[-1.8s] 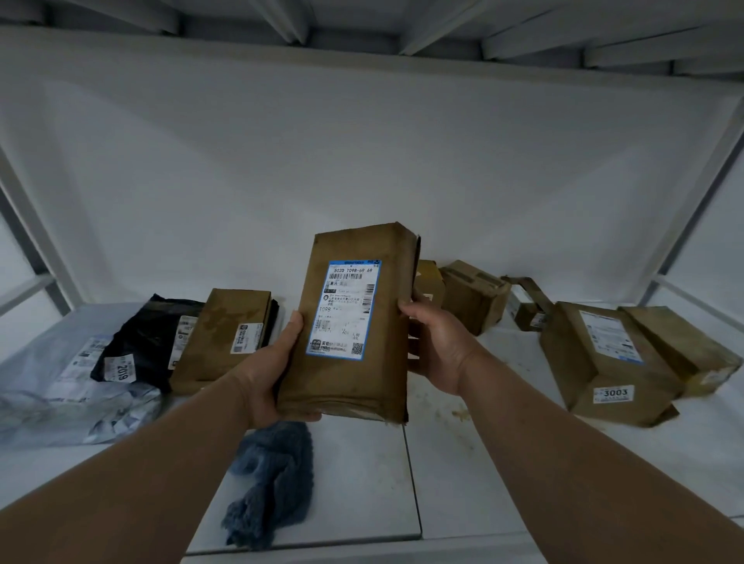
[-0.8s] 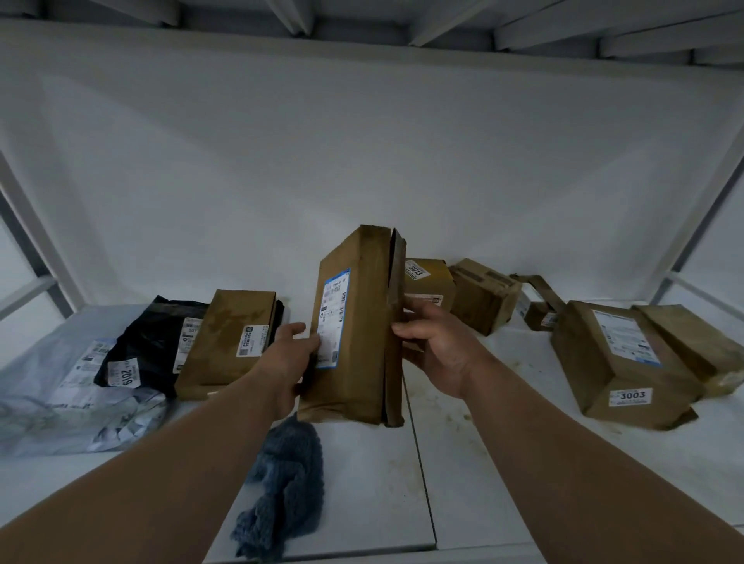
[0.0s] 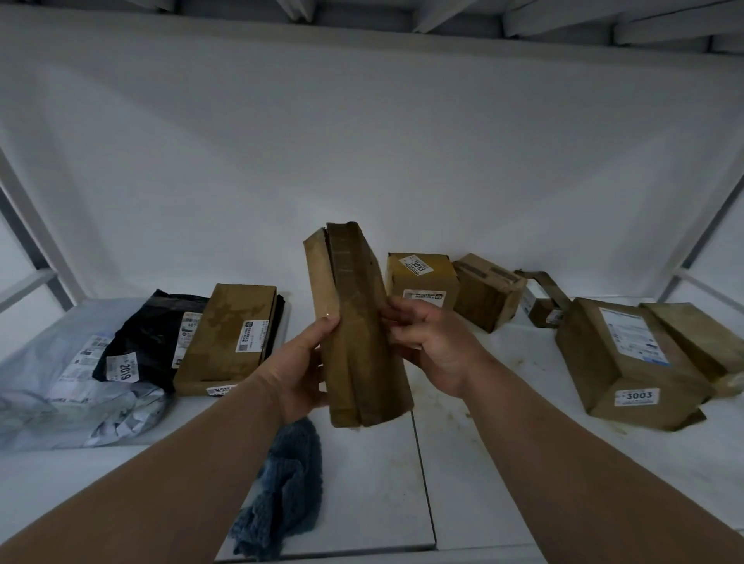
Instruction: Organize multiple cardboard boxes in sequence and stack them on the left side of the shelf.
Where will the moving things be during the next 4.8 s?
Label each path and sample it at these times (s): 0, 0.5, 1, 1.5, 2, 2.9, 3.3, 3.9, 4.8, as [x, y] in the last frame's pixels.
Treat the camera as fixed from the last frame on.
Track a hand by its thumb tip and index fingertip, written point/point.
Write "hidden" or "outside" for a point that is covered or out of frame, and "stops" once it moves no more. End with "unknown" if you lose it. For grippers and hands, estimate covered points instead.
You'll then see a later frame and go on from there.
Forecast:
long cardboard box with blue-edged label, sticker 3004: [357, 326] [369, 333] [376, 333] [374, 305] [358, 307] [378, 327] [366, 347] [360, 340] [357, 334]
left hand: [349, 317]/[355, 332] [340, 324]/[358, 336] [345, 353]/[342, 317] [334, 345]/[331, 299] [313, 309]/[329, 315] [342, 316]/[335, 319] [315, 318]/[333, 326] [329, 340]/[331, 322] [330, 342]/[331, 320]
right hand: [389, 334]/[385, 299] [358, 330]/[400, 288] [390, 329]/[402, 308] [390, 329]/[403, 297] [405, 322]/[406, 310] [429, 299]/[404, 317] [405, 344]/[397, 334] [399, 363]/[387, 341] [380, 351]/[394, 317]

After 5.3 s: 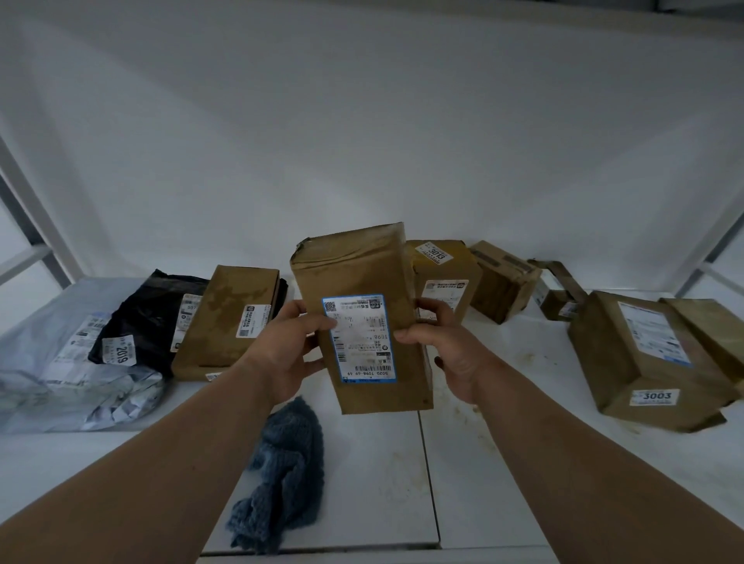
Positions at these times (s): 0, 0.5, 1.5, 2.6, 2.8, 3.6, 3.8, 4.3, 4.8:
long cardboard box with blue-edged label, sticker 3004: [365, 319] [372, 328] [345, 286] [332, 294] [336, 286] [344, 295] [346, 297] [350, 327] [361, 308]
left hand: [335, 325]/[331, 311] [333, 306]/[275, 215] [335, 302]/[340, 307] [303, 319]/[310, 290] [302, 333]/[310, 284] [283, 318]/[307, 290] [286, 306]/[311, 290] [331, 259]/[354, 249] [369, 262]/[350, 248]
right hand: [390, 336]/[405, 301] [376, 313]/[403, 284] [389, 281]/[416, 258] [374, 319]/[371, 281] [378, 315]/[372, 284] [415, 263]/[379, 294] [433, 262]/[384, 303] [399, 272]/[368, 294] [396, 273]/[389, 273]

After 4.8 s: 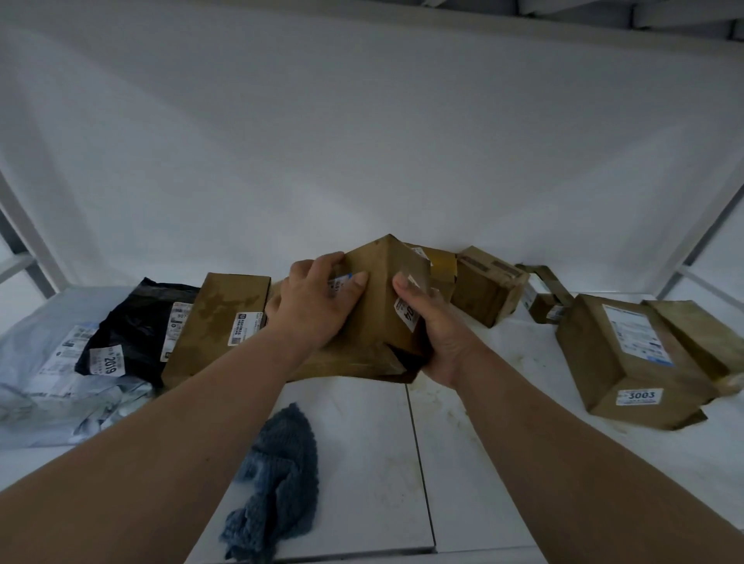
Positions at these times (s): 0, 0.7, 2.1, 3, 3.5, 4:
long cardboard box with blue-edged label, sticker 3004: [355, 314] [362, 306] [294, 278] [226, 277] [214, 304] [213, 310]
left hand: [362, 268]/[343, 255] [334, 284]/[286, 267] [266, 270]/[264, 268] [186, 252]/[203, 273] [179, 293]/[183, 303] [178, 290]/[174, 299]
right hand: [390, 279]/[382, 279] [408, 280]/[399, 279] [350, 300]/[354, 301] [258, 275]/[259, 292] [230, 309]/[251, 313] [237, 314]/[260, 317]

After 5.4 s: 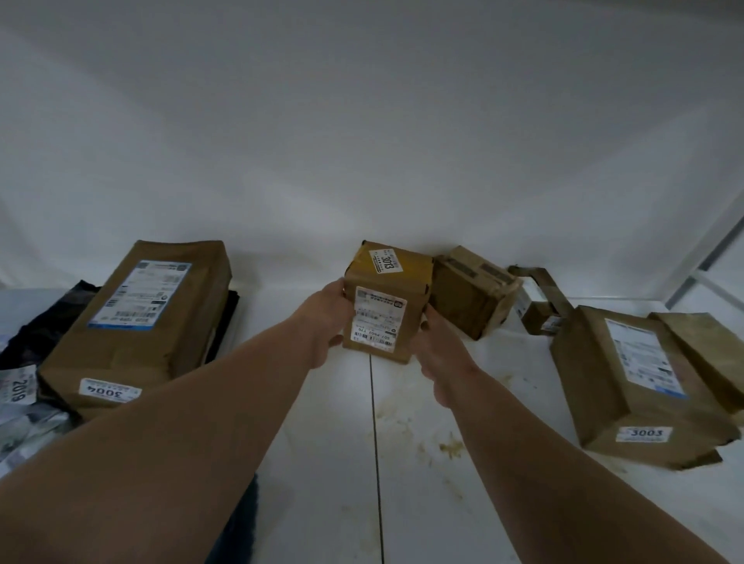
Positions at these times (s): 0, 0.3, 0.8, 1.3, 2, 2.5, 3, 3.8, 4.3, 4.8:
small yellow-taped cardboard box, sticker 3013: [386, 301] [376, 320] [351, 336] [354, 360] [356, 375] [356, 337] [346, 357] [337, 342] [340, 358] [337, 348]
left hand: [353, 311]/[369, 283] [338, 308]/[352, 276] [277, 340]/[301, 299] [287, 352]/[301, 325] [290, 353]/[306, 348] [314, 377]/[281, 340] [274, 355]/[284, 335] [283, 345]/[302, 347] [266, 344]/[312, 361] [269, 375]/[293, 371]
right hand: [406, 317]/[409, 297] [417, 339]/[409, 299] [392, 349]/[385, 315] [402, 370]/[399, 339] [391, 349]/[374, 349] [353, 379]/[396, 350] [419, 363]/[375, 353] [411, 364]/[374, 349] [401, 379]/[372, 362] [375, 400]/[378, 358]

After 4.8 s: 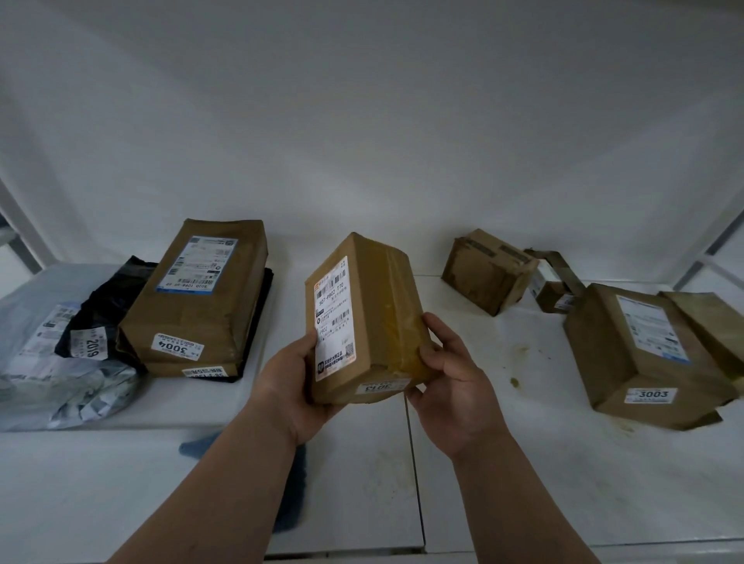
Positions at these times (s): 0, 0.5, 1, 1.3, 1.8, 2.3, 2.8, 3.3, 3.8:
small yellow-taped cardboard box, sticker 3013: [367, 320] [367, 319] [332, 274] [258, 239] [201, 244] [194, 241] stops
left hand: [319, 333]/[338, 332] [339, 325]/[339, 325] [296, 280]/[281, 268] [205, 242]/[200, 240] [121, 233]/[137, 235] [103, 221]/[93, 212] [291, 309]/[322, 287] [491, 347]/[510, 347] [619, 369]/[609, 368]
right hand: [416, 353]/[417, 318] [422, 355]/[416, 330] [356, 293]/[350, 292] [267, 252]/[282, 259] [195, 247]/[221, 234] [219, 264]/[255, 253] [336, 320]/[320, 295] [540, 346]/[535, 340] [701, 375]/[731, 380]

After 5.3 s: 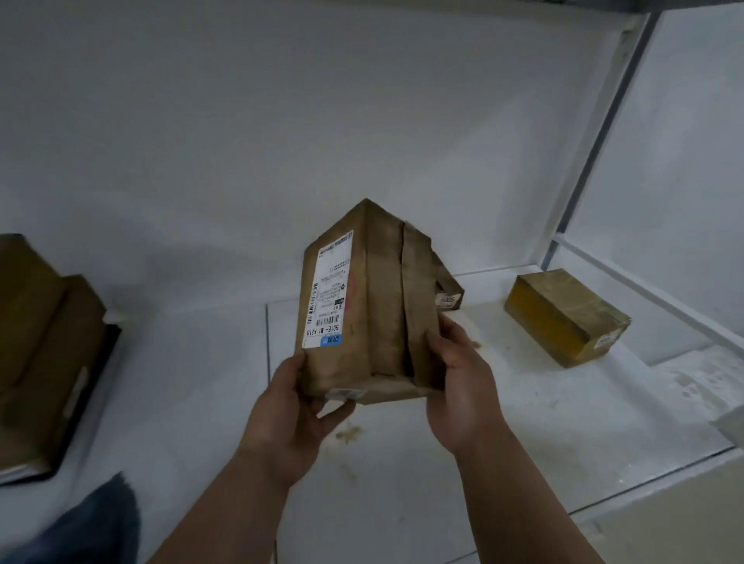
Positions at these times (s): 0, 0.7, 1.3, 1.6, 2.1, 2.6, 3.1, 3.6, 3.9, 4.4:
worn cardboard box with loose flap, sticker 3003: [369, 305] [217, 366] [224, 363] [218, 360] [232, 352] [265, 337] [262, 328] [249, 346] [257, 361] [270, 353]
left hand: [307, 356]/[325, 347] [156, 414]/[191, 419] [129, 418]/[152, 390] [141, 437]/[151, 397] [152, 400]/[163, 377] [187, 359]/[190, 335] [195, 360]/[157, 315] [170, 343]/[156, 331] [152, 347]/[141, 333] [164, 359]/[170, 355]
right hand: [426, 331]/[421, 309] [240, 355]/[247, 332] [278, 399]/[282, 355] [261, 380]/[285, 340] [264, 363]/[278, 334] [290, 352]/[268, 337] [294, 346]/[271, 330] [274, 348]/[290, 342] [312, 343]/[320, 339] [318, 357]/[328, 348]

